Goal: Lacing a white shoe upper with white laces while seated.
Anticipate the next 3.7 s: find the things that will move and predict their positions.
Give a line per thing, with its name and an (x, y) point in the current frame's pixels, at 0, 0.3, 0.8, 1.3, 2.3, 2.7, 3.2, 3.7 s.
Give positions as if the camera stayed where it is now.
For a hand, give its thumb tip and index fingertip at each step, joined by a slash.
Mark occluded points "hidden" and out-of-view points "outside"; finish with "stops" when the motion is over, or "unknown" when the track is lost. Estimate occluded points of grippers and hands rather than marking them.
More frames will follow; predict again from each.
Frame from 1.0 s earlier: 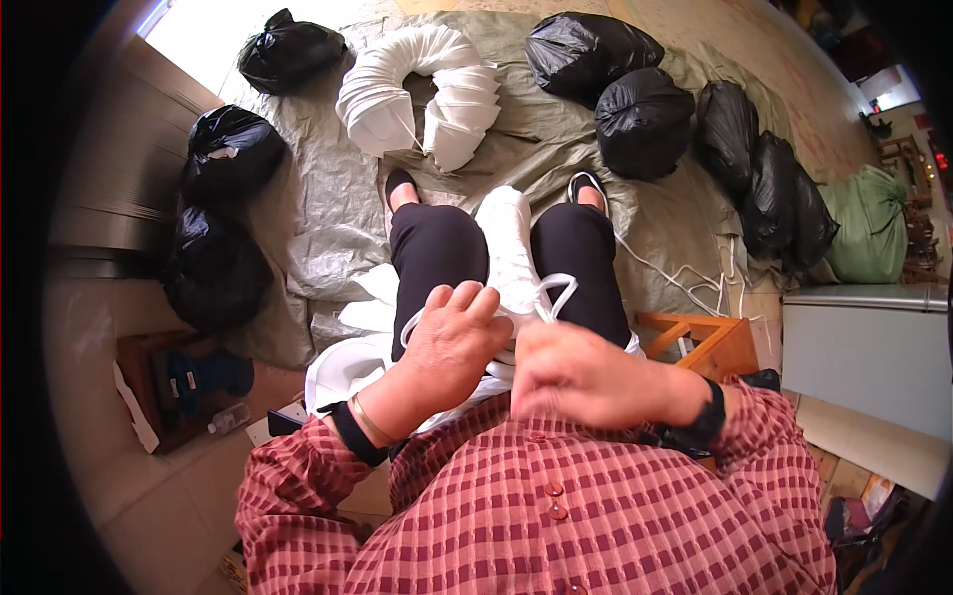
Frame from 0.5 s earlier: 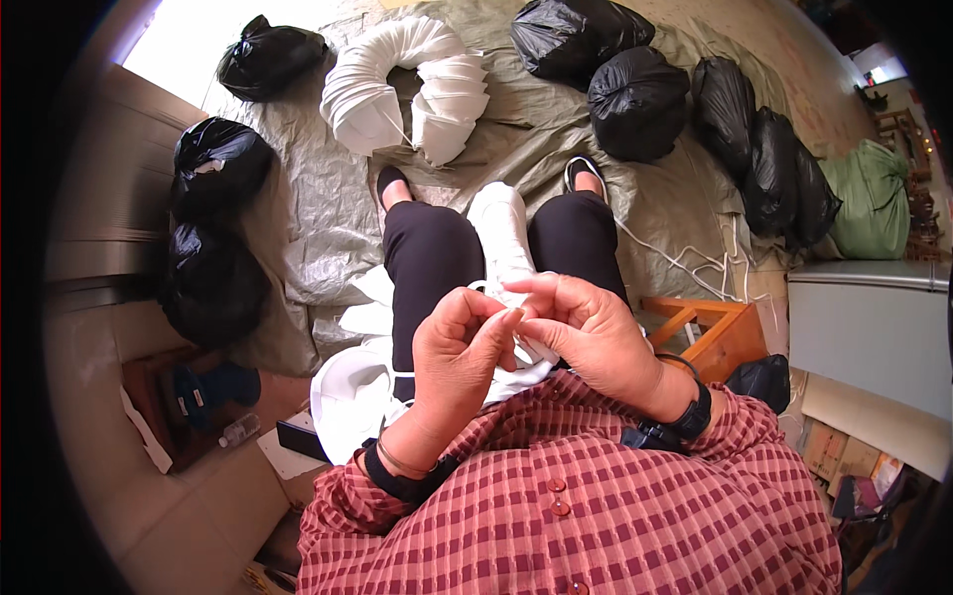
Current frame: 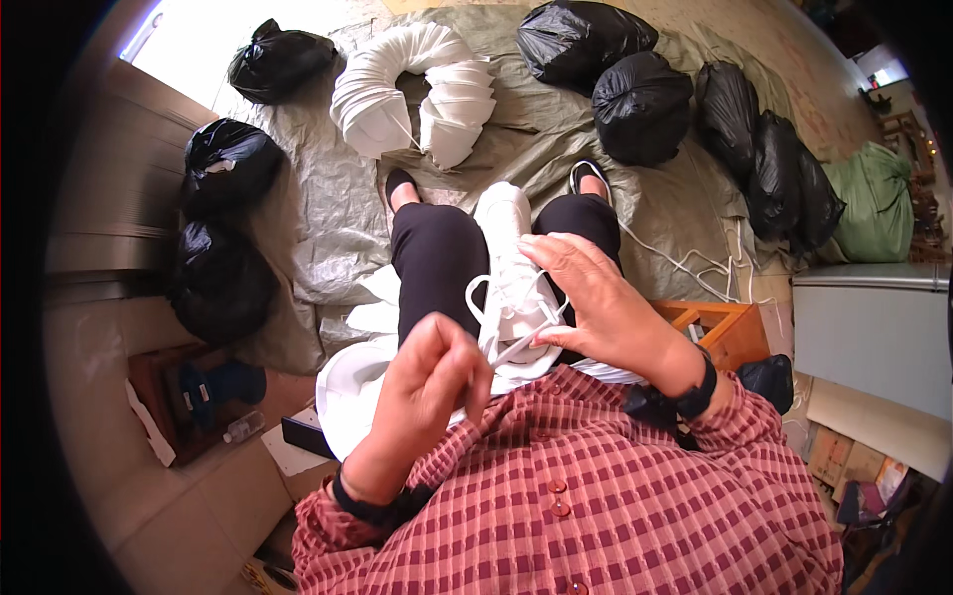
white shoelace: (514, 330) (507, 392) (540, 333) (532, 315) (547, 357) (535, 343) (528, 342) (515, 354)
left hand: (468, 344)/(466, 362) outside/(455, 571) (808, 386)/(775, 367) (504, 318)/(489, 319) (547, 418)/(535, 396) (488, 366)/(511, 335) (486, 368)/(512, 333) (475, 367)/(494, 337)
right hand: (541, 333)/(527, 249) (540, 328)/(519, 259) (559, 359)/(557, 334) (556, 309)/(540, 324) (616, 414)/(604, 397) (550, 346)/(548, 318) (555, 345)/(524, 312) (562, 362)/(540, 339)

